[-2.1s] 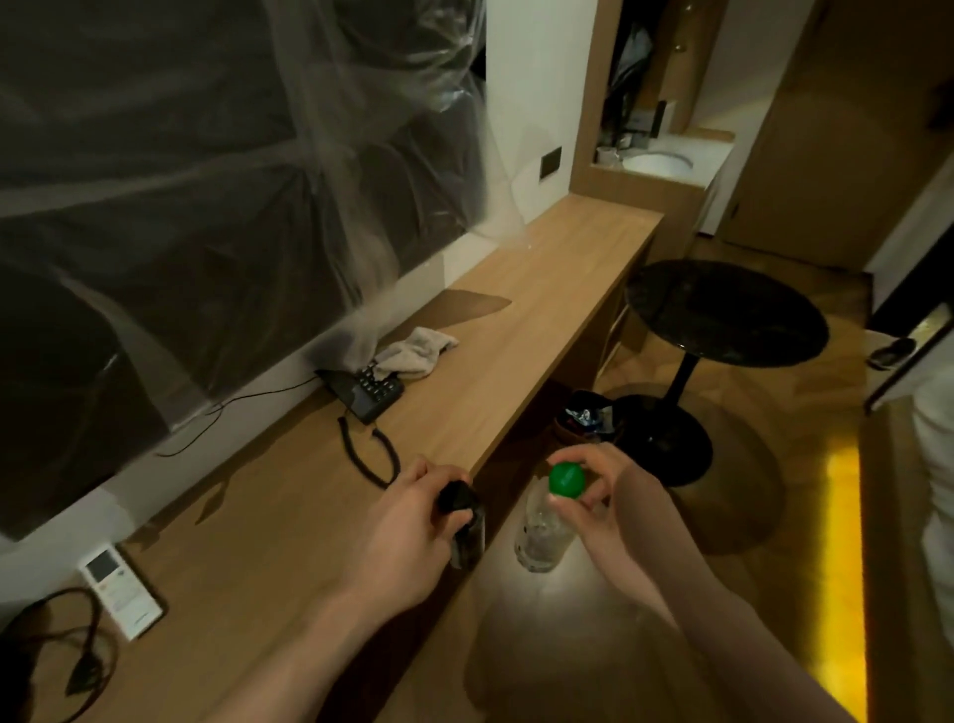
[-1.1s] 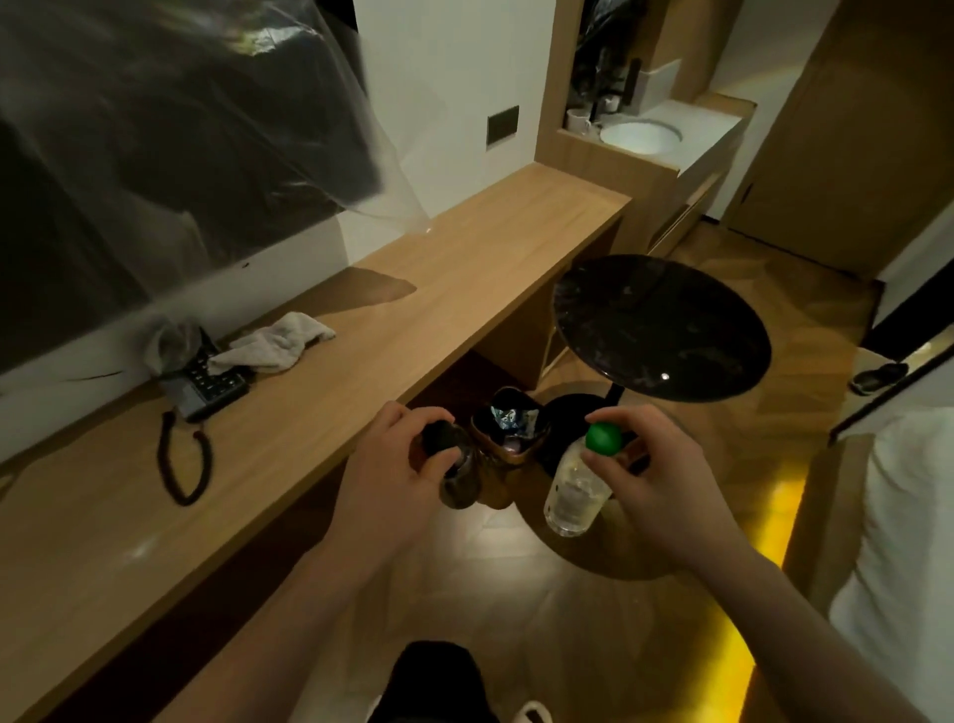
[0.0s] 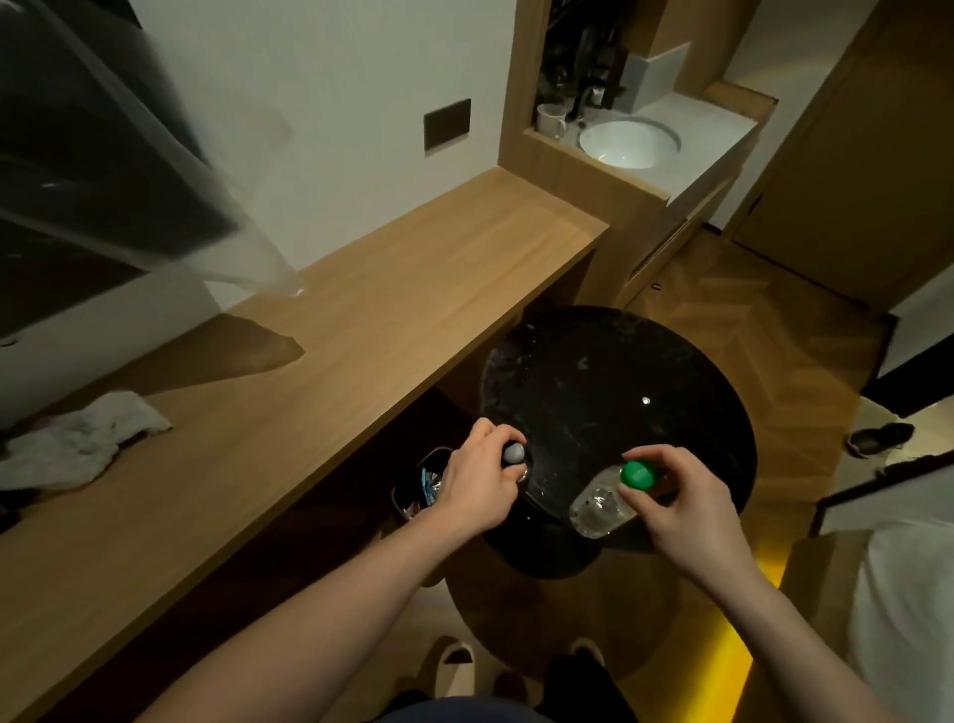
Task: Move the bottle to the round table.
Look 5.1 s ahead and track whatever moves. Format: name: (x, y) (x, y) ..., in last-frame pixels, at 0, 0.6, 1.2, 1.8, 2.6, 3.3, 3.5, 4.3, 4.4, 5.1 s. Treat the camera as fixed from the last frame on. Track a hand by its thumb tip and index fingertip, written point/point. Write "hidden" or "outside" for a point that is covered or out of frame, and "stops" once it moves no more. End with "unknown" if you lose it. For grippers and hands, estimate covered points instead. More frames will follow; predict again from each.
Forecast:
small dark bottle with black cap: (511, 467) (543, 390) (559, 364) (575, 364) (559, 471) hidden hidden hidden hidden hidden
clear bottle with green cap: (608, 501) (595, 369) (559, 334) (557, 342) (569, 421) hidden hidden hidden hidden hidden
left hand: (523, 461)/(525, 439) (533, 405)/(532, 382) (544, 403)/(525, 370) (557, 429)/(535, 375) outside unknown
right hand: (617, 493)/(626, 459) (586, 373)/(584, 348) (538, 345)/(527, 327) (541, 350)/(521, 314) (382, 665)/(311, 602) outside outside unknown

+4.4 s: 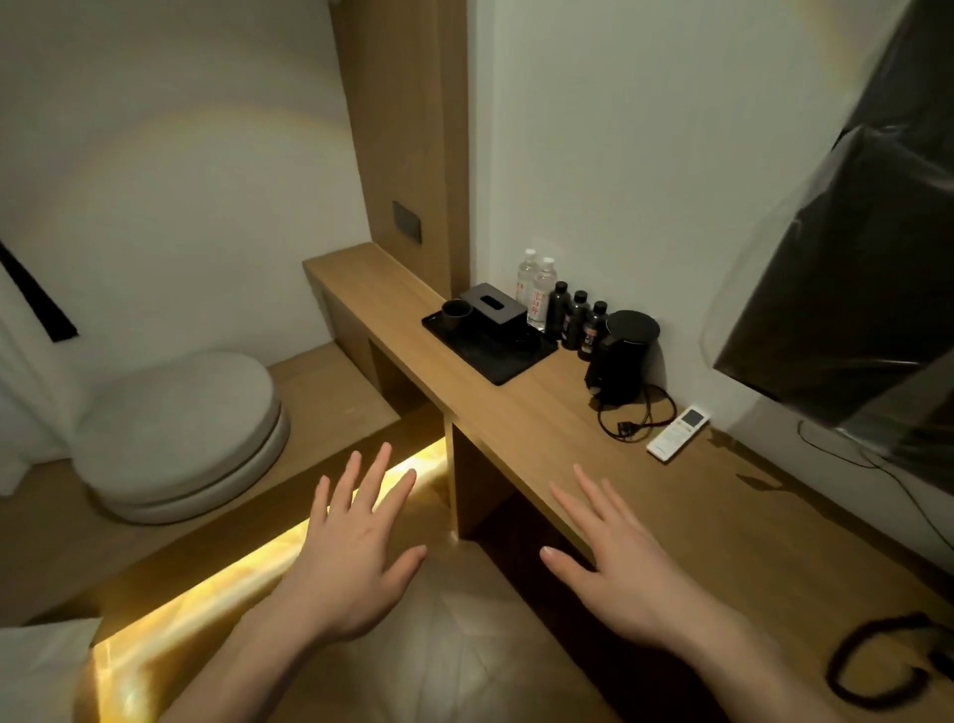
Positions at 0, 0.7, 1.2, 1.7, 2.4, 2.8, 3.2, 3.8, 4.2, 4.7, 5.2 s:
clear water bottle with white cap: (526, 282) (526, 282) (526, 282) (526, 282) (526, 282) (527, 281) (522, 262) (479, 232) (470, 254) (473, 288) (459, 421)
clear water bottle with white cap: (543, 294) (543, 294) (543, 294) (543, 294) (543, 294) (540, 292) (537, 280) (505, 261) (497, 284) (491, 327) (461, 508)
left hand: (436, 534)/(418, 456) (428, 350)/(425, 310) (442, 289)/(443, 259) (470, 257)/(480, 236) (514, 253)/(529, 239) (527, 255)/(534, 253) (523, 236)/(525, 235) (480, 199)/(486, 191) (470, 223)/(479, 211) (471, 254)/(485, 243) (454, 384)/(478, 372)
right hand: (542, 546)/(549, 471) (496, 377)/(510, 341) (498, 307)/(512, 282) (507, 269)/(531, 255) (528, 252)/(552, 240) (534, 264)/(547, 257) (540, 250)/(538, 247) (505, 220)/(513, 210) (495, 245)/(503, 229) (488, 284)/(498, 267) (452, 455)/(474, 436)

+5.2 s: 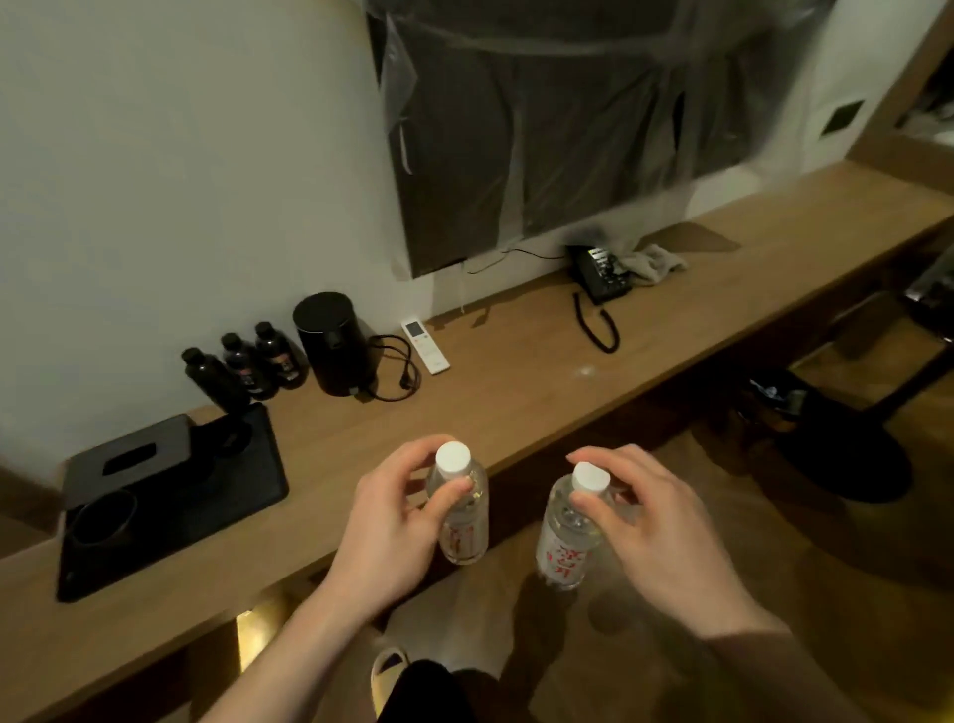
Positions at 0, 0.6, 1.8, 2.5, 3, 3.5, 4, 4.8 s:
clear water bottle with white cap: (461, 507) (748, 471) outside outside outside outside outside outside
clear water bottle with white cap: (571, 528) (828, 542) outside outside outside outside outside (936, 259)
left hand: (463, 477)/(461, 439) (779, 443)/(782, 410) outside outside outside outside outside outside
right hand: (579, 496)/(570, 460) (888, 510)/(891, 471) outside outside outside outside outside outside

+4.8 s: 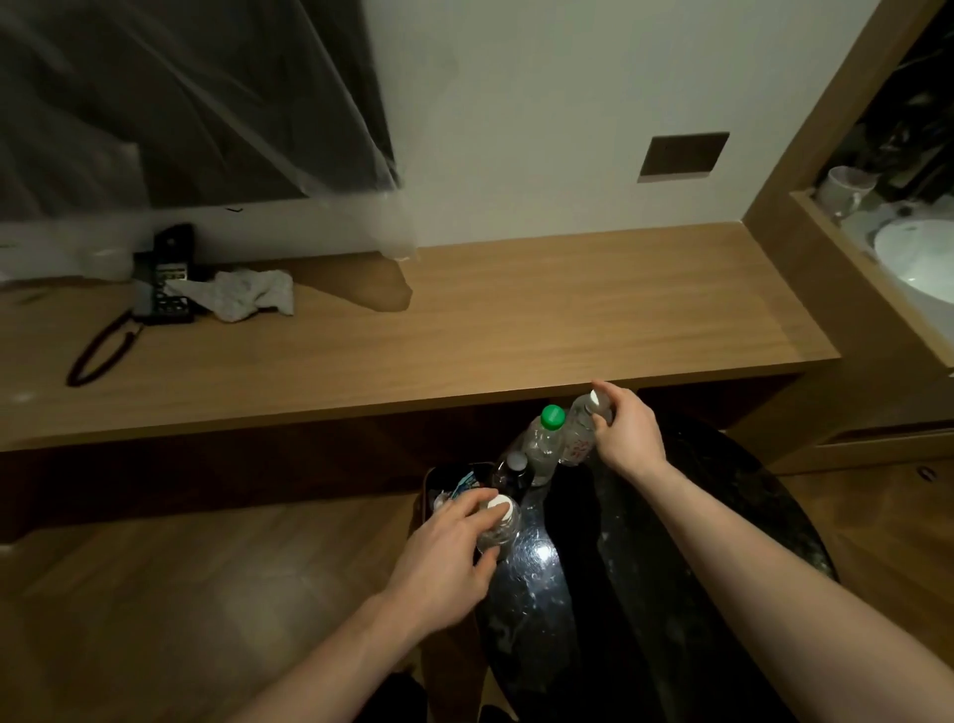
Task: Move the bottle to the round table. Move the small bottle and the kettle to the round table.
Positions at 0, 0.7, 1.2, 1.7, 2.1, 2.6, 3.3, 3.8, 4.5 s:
left hand: (499, 540)/(509, 496) (247, 558)/(250, 479) outside outside outside outside outside outside outside
right hand: (596, 418)/(599, 381) (331, 508)/(318, 455) outside outside outside outside outside outside outside

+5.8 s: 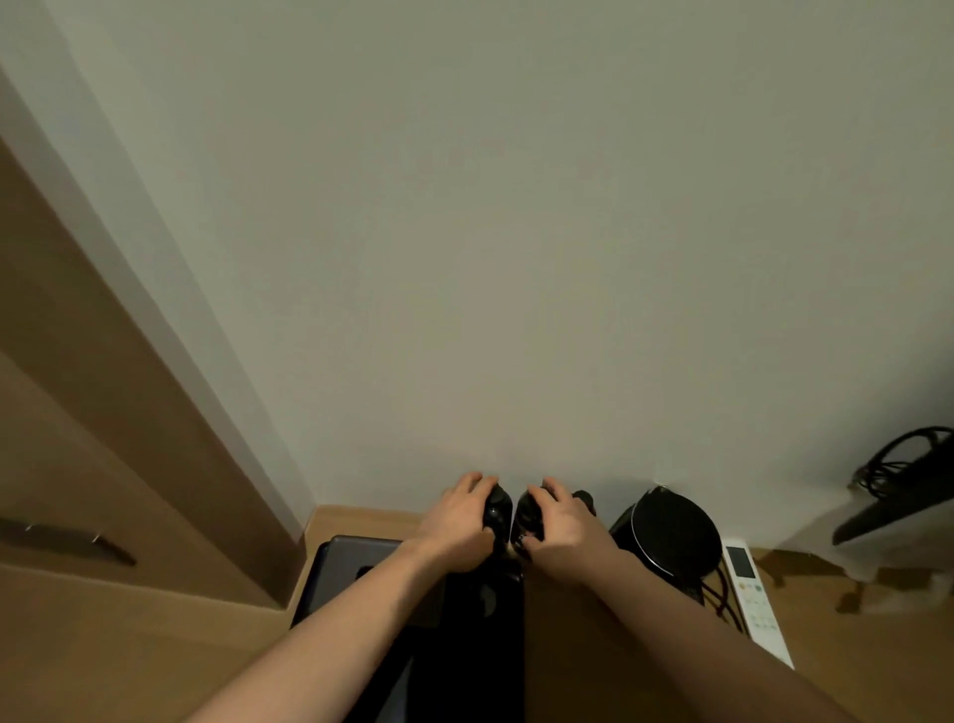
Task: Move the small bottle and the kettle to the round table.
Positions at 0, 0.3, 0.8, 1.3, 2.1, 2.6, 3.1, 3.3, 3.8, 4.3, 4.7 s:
small dark bottle with black cap: (496, 516) (496, 515) (486, 525) (467, 617) outside outside hidden hidden hidden hidden hidden
small dark bottle with black cap: (528, 523) (527, 520) (531, 532) (580, 659) outside outside hidden hidden hidden hidden hidden
left hand: (482, 529)/(490, 475) (485, 517)/(499, 483) (477, 522)/(490, 496) (464, 618)/(471, 571) outside unknown
right hand: (524, 535)/(531, 482) (532, 528)/(527, 493) (542, 531)/(527, 517) (590, 653)/(586, 616) outside unknown

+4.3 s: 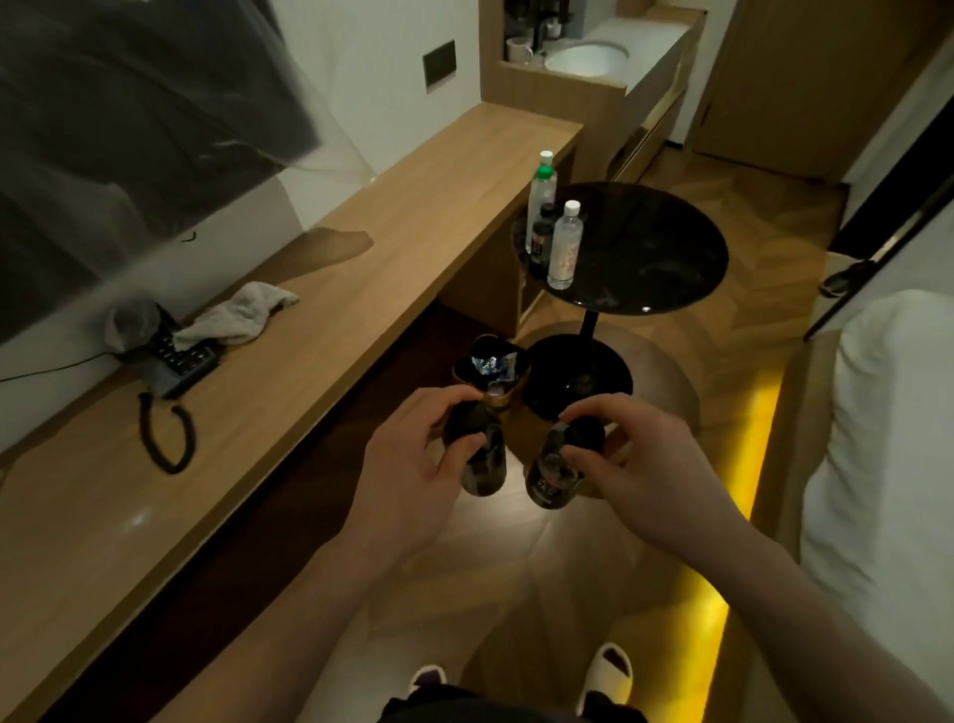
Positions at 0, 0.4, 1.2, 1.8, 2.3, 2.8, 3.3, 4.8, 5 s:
small dark bottle with black cap: (477, 447) (628, 378) (672, 199) (692, 189) (660, 207) (632, 214) (631, 208) (663, 169) hidden
small dark bottle with black cap: (563, 462) (735, 367) (745, 184) (748, 161) (708, 173) (690, 172) (657, 166) (586, 165) (586, 165)
left hand: (477, 436)/(486, 396) (589, 384)/(589, 344) (655, 219)/(649, 193) (665, 221)/(652, 205) (639, 232)/(628, 221) (612, 239)/(601, 231) (605, 241)/(601, 228) (635, 209)/(610, 198) (642, 241)/(612, 226)
right hand: (564, 450)/(558, 414) (709, 363)/(693, 334) (730, 203)/(723, 184) (728, 177)/(721, 163) (695, 187)/(690, 176) (679, 186)/(676, 173) (645, 174)/(640, 165) (655, 165)/(630, 150) (650, 188)/(611, 175)

